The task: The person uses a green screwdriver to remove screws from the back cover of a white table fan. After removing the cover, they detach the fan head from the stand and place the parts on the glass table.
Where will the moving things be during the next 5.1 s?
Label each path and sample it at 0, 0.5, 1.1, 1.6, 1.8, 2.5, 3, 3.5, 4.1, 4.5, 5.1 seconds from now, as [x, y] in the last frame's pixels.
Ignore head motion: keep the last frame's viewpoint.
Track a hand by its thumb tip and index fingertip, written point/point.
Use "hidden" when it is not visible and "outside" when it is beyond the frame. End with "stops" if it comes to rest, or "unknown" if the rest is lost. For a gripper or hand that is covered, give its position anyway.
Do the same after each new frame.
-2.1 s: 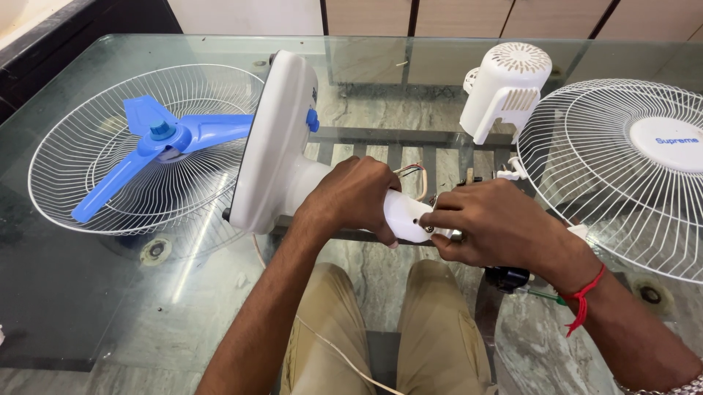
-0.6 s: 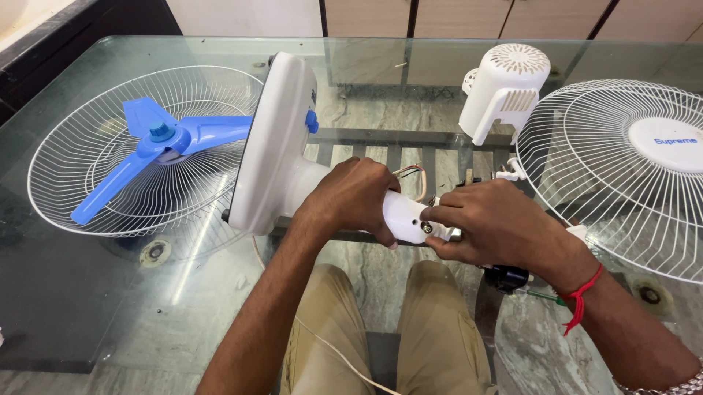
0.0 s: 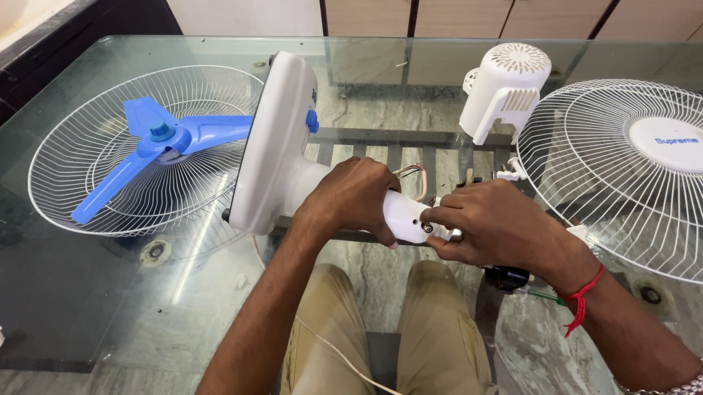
right hand: [435, 243]/[430, 222] [431, 240]/[438, 224] [431, 240]/[432, 222] [433, 238]/[433, 225] [429, 241]/[437, 225] [431, 243]/[441, 226] [431, 237]/[435, 225] [433, 236]/[433, 225] [435, 234]/[433, 226] [423, 233]/[439, 229] [428, 233]/[434, 226]

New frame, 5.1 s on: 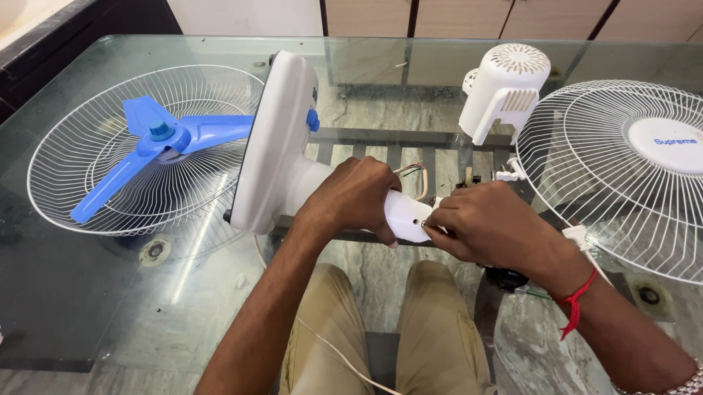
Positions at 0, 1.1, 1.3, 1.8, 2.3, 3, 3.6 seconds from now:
green screwdriver: [561, 301] [561, 301] [561, 301] [561, 301] [561, 301] [578, 249] [467, 217]
right hand: [428, 233]/[434, 226] [437, 222]/[455, 218] [460, 224]/[478, 217] [564, 271]/[598, 265] [568, 293]/[566, 278] [568, 269]/[556, 249] [462, 227]/[462, 209]

